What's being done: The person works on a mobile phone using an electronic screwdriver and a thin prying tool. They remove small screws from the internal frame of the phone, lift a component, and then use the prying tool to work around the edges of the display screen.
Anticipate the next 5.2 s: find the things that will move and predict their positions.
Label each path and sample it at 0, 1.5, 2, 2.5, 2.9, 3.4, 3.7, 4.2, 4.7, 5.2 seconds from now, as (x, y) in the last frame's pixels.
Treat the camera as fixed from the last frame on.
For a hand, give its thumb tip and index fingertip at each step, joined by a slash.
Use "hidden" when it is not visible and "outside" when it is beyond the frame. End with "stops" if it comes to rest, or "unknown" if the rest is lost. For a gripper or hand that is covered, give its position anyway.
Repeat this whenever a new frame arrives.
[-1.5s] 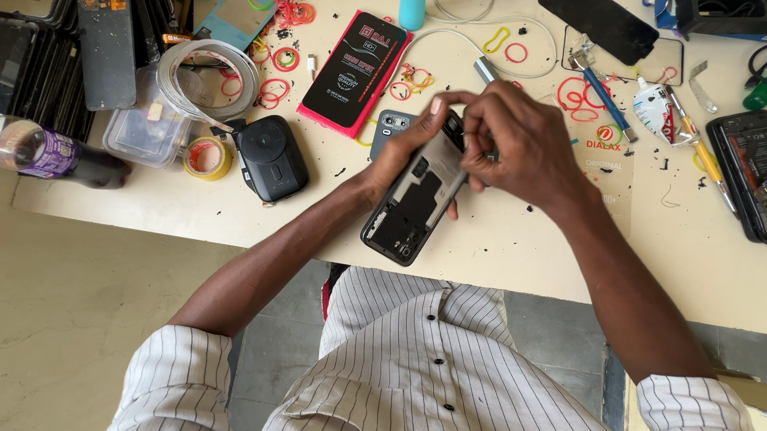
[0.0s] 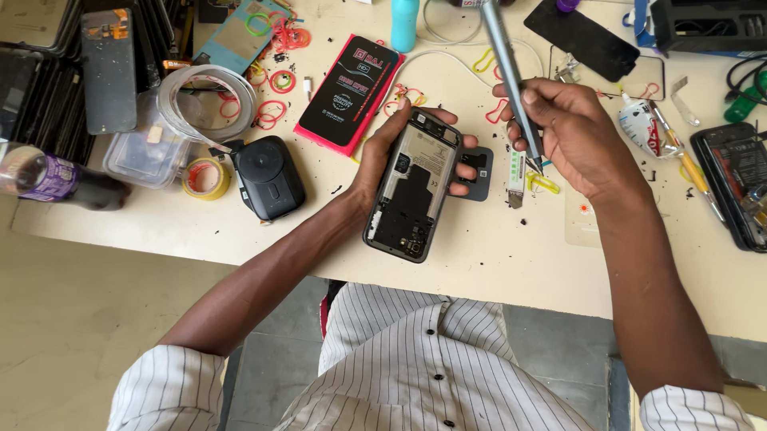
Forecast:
black smartphone with exposed back: (413, 186) (415, 199) stops
gray KOOCU electric screwdriver: (511, 74) (560, 99) (567, 102) (566, 101) (563, 112) stops
left hand: (403, 100)/(453, 122) (417, 112)/(470, 141) (420, 114)/(462, 129) (422, 113)/(461, 127) (424, 115)/(465, 144) (425, 115)/(467, 137) (425, 117)/(464, 131) stops
right hand: (527, 96)/(501, 97) (510, 111)/(530, 92) (510, 115)/(535, 94) (510, 114)/(533, 95) (505, 121)/(531, 107) (498, 129)/(525, 118) stops

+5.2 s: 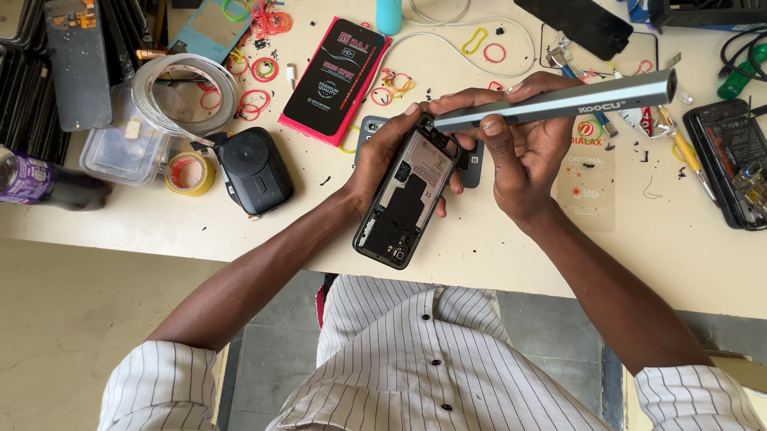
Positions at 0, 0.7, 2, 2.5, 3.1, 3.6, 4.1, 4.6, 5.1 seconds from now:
black smartphone with exposed back: (407, 192) (407, 191) (406, 188) (409, 194) (408, 209) (404, 205) (399, 203) (389, 182) (389, 172)
gray KOOCU electric screwdriver: (552, 104) (553, 108) (491, 94) (468, 83) stops
left hand: (411, 103)/(450, 120) (408, 103)/(450, 120) (404, 97)/(447, 125) (403, 97)/(460, 113) (406, 109)/(473, 152) (411, 108)/(465, 167) (425, 116)/(461, 179) (394, 89)/(449, 127) (380, 84)/(456, 121)
right hand: (489, 114)/(517, 104) (488, 117)/(515, 102) (485, 114)/(497, 92) (440, 134)/(440, 116) (442, 144)/(452, 134) (446, 147)/(457, 139) (449, 167)/(462, 142) (460, 171)/(467, 136) (482, 112)/(462, 108)

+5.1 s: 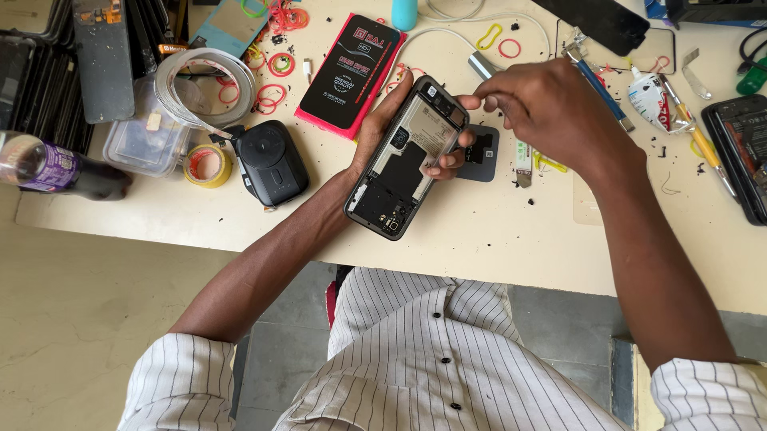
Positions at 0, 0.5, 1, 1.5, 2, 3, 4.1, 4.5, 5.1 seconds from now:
black smartphone with exposed back: (406, 158) (435, 149) (437, 140) (437, 145) (435, 154) (436, 166) (433, 175) (432, 179) (431, 182)
gray KOOCU electric screwdriver: (484, 69) (522, 98) (515, 79) (509, 74) (502, 69) stops
thin metal prying tool with white and green label: (524, 158) (524, 158) (524, 158) (524, 158) (528, 119) (564, 35) (548, 60) (540, 73) (525, 89)
left hand: (399, 69)/(475, 106) (420, 84)/(442, 97) (426, 81)/(431, 77) (439, 95)/(436, 84) (451, 107)/(437, 91) (459, 118)/(461, 105) (467, 136)/(457, 131) (473, 142)/(446, 135) (473, 148)/(449, 133)
right hand: (501, 98)/(480, 95) (526, 136)/(543, 108) (510, 148)/(537, 118) (516, 150)/(542, 118) (532, 147)/(539, 116) (528, 63)/(507, 62) (492, 103)/(500, 89) (481, 111)/(487, 103) (477, 115)/(476, 109)

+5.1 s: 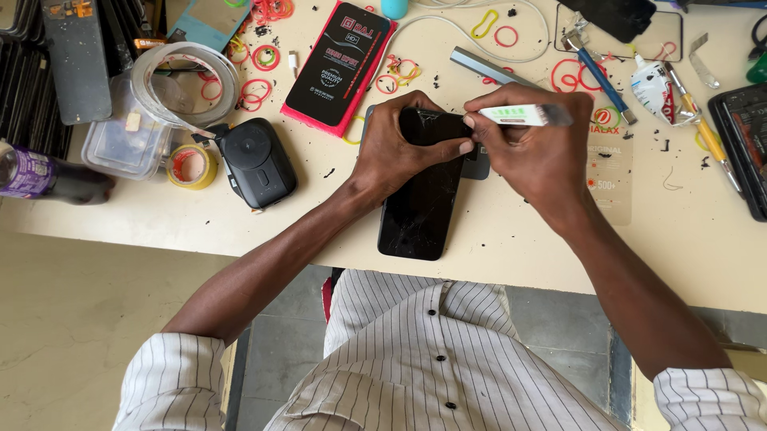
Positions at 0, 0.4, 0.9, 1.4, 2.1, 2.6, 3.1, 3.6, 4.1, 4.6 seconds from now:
black smartphone with exposed back: (424, 184) (423, 185) (435, 198) (437, 187) (430, 187) (427, 195) (426, 199) (435, 199) (444, 188) (450, 198)
thin metal prying tool with white and green label: (521, 115) (529, 103) (533, 98) (566, 88) (562, 86) (528, 122) (531, 110) (511, 129) (524, 130) (520, 135)
left hand: (468, 149)/(442, 132) (469, 153)/(443, 135) (481, 171)/(448, 136) (471, 158)/(451, 140) (467, 156)/(440, 140) (474, 173)/(437, 147) (477, 175)/(438, 155) (477, 183)/(462, 145) (469, 157)/(448, 140) (476, 169)/(450, 149)
right hand: (471, 113)/(471, 107) (472, 114)/(472, 105) (469, 131)/(475, 114) (510, 115)/(531, 77) (495, 119)/(509, 94) (480, 132)/(482, 119) (468, 129)/(475, 115) (456, 127)/(463, 114) (476, 118)/(487, 108) (473, 125)/(484, 119)

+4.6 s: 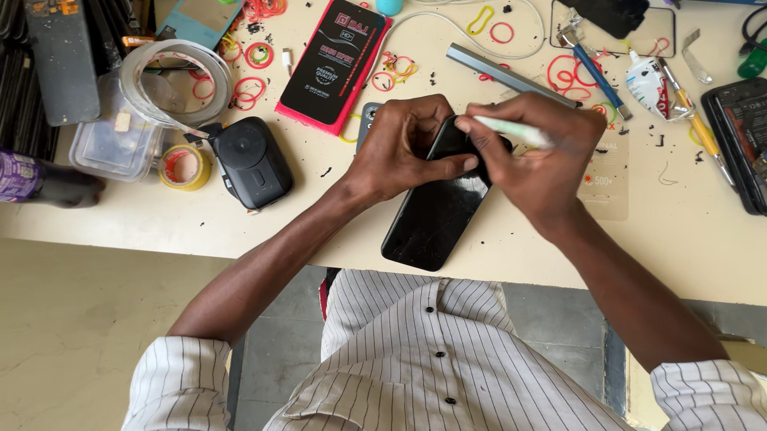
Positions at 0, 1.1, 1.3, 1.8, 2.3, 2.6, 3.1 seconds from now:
black smartphone with exposed back: (446, 194) (475, 87) (440, 91) (431, 75) (386, 87) stops
thin metal prying tool with white and green label: (515, 131) (634, 93) (580, 115) (563, 105) (552, 78) (558, 71) (568, 81)
left hand: (471, 165)/(445, 145) (443, 110)/(420, 47) (399, 78)/(386, 59) (403, 76)/(405, 85) (422, 95)/(417, 75) (411, 90)/(418, 71) (413, 92)/(418, 74)
right hand: (468, 121)/(479, 115) (574, 58)/(603, 53) (531, 93)/(562, 89) (510, 82)/(540, 82) (483, 90)/(493, 79) (490, 87)/(495, 71) (502, 87)/(521, 70)

